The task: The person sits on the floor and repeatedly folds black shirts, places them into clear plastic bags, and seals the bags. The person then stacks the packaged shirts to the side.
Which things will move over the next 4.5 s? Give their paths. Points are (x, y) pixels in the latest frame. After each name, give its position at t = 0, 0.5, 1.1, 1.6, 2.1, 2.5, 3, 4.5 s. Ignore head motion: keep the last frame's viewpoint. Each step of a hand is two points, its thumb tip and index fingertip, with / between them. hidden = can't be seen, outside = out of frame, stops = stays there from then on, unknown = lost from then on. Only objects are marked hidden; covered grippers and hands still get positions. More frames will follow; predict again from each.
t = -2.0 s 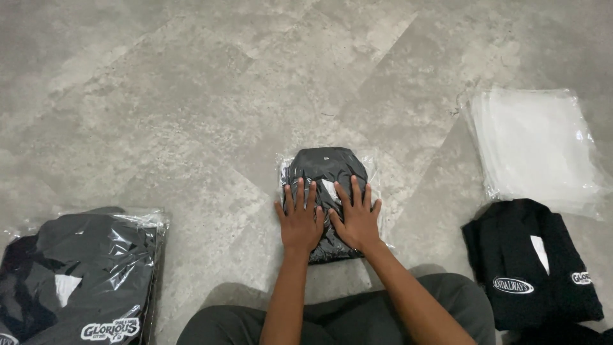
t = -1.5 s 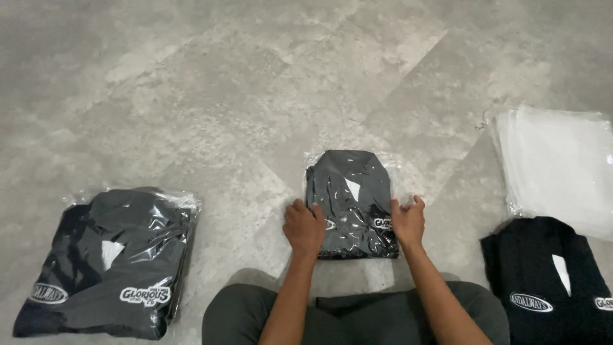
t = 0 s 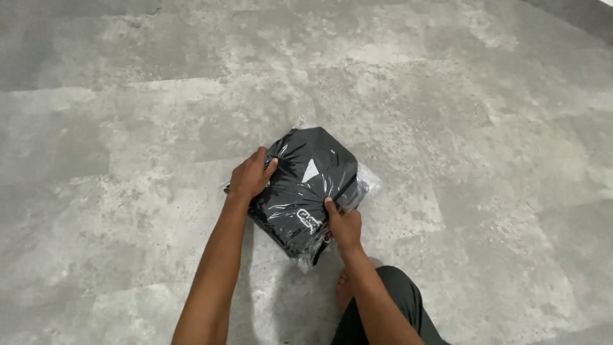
folded black shirt with white logos: outside outside outside outside outside outside outside (515, 299)
left hand: (277, 157)/(266, 156) (290, 165)/(281, 141) (292, 167)/(284, 147) (292, 169)/(283, 150) (412, 208)/(413, 203) outside outside (518, 283)/(495, 267)
right hand: (330, 202)/(333, 217) (301, 206)/(328, 172) (293, 205)/(315, 176) (314, 208)/(322, 178) (457, 282)/(451, 275) outside outside (597, 327)/(585, 320)

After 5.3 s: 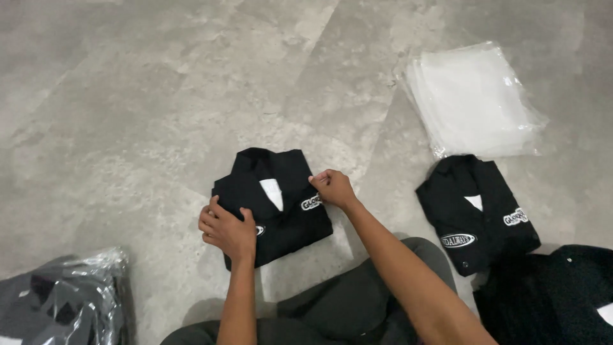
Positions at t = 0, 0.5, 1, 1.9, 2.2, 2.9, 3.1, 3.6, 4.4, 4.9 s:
folded black shirt with white logos: (273, 206) (267, 191) stops
clear plastic bag: hidden hidden (464, 99) (477, 97) (477, 99) (484, 116) (484, 121) (474, 128) (340, 178) (247, 208)
left hand: (240, 211)/(214, 199) (397, 168)/(398, 160) (448, 168)/(447, 150) (443, 169)/(439, 154) (421, 135)/(422, 124) (425, 122)/(427, 101) (433, 113)/(432, 85) (434, 87)/(434, 90) (296, 157)/(297, 141) (191, 190)/(191, 171)
right hand: (310, 178)/(317, 181) (442, 143)/(441, 138) (451, 149)/(453, 145) (449, 133)/(448, 135) (467, 125)/(465, 129) (454, 133)/(450, 139) (466, 134)/(460, 142) (459, 136)/(455, 142) (395, 162)/(409, 157) (300, 186)/(304, 186)

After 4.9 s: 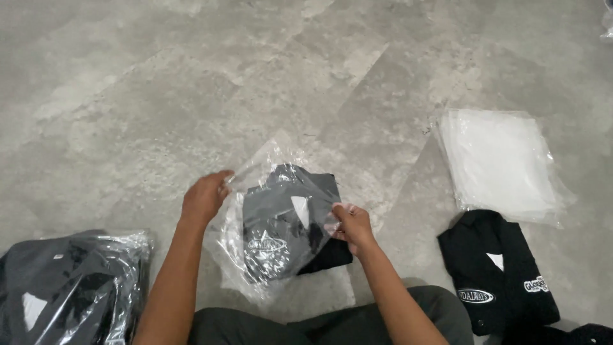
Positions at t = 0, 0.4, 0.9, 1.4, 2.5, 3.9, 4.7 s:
folded black shirt with white logos: (295, 220) (295, 220) (302, 218) (318, 219) (352, 202) (326, 202) (340, 219)
clear plastic bag: (273, 218) (218, 213) (222, 208) (224, 204) (219, 210) (223, 196) (238, 193)
left hand: (226, 190)/(230, 172) (283, 217)/(268, 205) (279, 229)/(265, 208) (278, 231)/(268, 208) (271, 232)/(260, 216) (275, 207)/(271, 199) (278, 232)/(271, 214)
right hand: (331, 207)/(333, 208) (281, 224)/(283, 224) (334, 196)/(351, 197) (337, 207)/(348, 202) (388, 189)/(393, 206) (304, 230)/(342, 181) (345, 262)/(348, 203)

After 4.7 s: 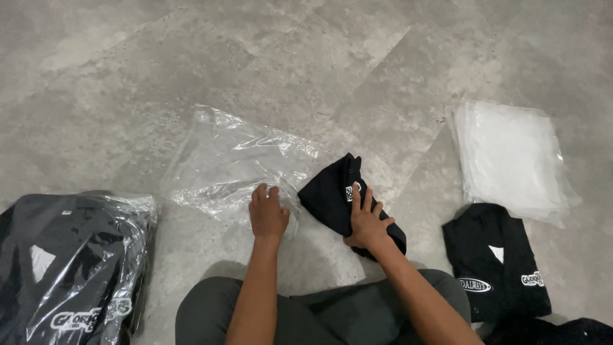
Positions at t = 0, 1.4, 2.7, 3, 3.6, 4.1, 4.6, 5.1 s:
folded black shirt with white logos: (347, 201) (341, 201) (317, 196) (308, 194) (301, 190) (287, 176) (317, 193) (287, 165)
clear plastic bag: (244, 168) (257, 157) (249, 148) (250, 150) (252, 152) (244, 167) (293, 160) (277, 161)
left hand: (283, 209)/(276, 192) (293, 188)/(294, 186) (298, 184)/(300, 183) (255, 220)/(237, 216) (291, 212)/(286, 211) (299, 217)/(300, 217) (311, 218)/(296, 212) (294, 218)/(297, 219)
right hand: (347, 243)/(355, 186) (357, 234)/(359, 186) (334, 225)/(324, 180) (327, 222)/(323, 179) (321, 218)/(322, 176) (304, 198)/(304, 159) (325, 221)/(338, 184) (303, 186)/(309, 151)

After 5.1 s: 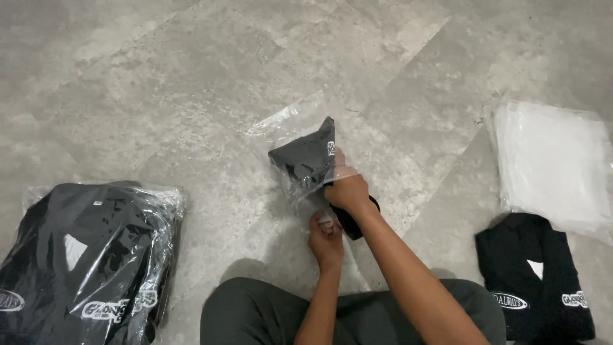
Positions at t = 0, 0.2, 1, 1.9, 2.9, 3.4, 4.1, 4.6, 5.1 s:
folded black shirt with white logos: (313, 163) (305, 152) (318, 156) (301, 156) (307, 162) (292, 148) (290, 144) (294, 142) (311, 136)
clear plastic bag: (302, 158) (301, 153) (309, 156) (305, 159) (305, 165) (295, 157) (292, 154) (298, 155) (312, 147)
left hand: (316, 217)/(320, 219) (338, 224)/(329, 222) (299, 195)/(295, 189) (306, 223)/(287, 201) (308, 237)/(281, 226) (306, 239)/(282, 223) (296, 234)/(277, 223) (293, 219)/(259, 215) (286, 177)/(269, 166)
right hand: (328, 186)/(336, 149) (309, 167)/(326, 142) (323, 160)/(324, 166) (317, 162)/(325, 147) (288, 208)/(296, 159) (271, 194)/(275, 142) (273, 180)/(281, 147) (378, 181)/(365, 175) (382, 189)/(381, 189)

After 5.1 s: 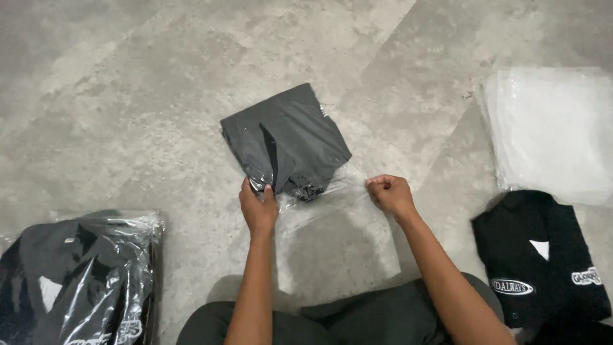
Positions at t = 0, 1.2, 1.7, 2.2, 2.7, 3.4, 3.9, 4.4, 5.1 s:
folded black shirt with white logos: (285, 141) (309, 149) stops
clear plastic bag: (290, 151) (313, 160) (312, 158) (310, 156) stops
left hand: (266, 186)/(248, 177) (310, 233)/(306, 205) (289, 239)/(294, 218) (280, 234)/(276, 233) (278, 234)/(275, 233) (277, 223)/(277, 226) (272, 207)/(275, 204) (276, 197)/(264, 200) (269, 172)/(253, 166)
right hand: (368, 186)/(368, 185) (368, 220)/(359, 202) (370, 220)/(362, 208) (376, 217)/(376, 213) (378, 212)/(371, 203) (379, 205)/(378, 207) (378, 187)/(375, 192) (368, 185)/(372, 184) (372, 163)/(371, 154)

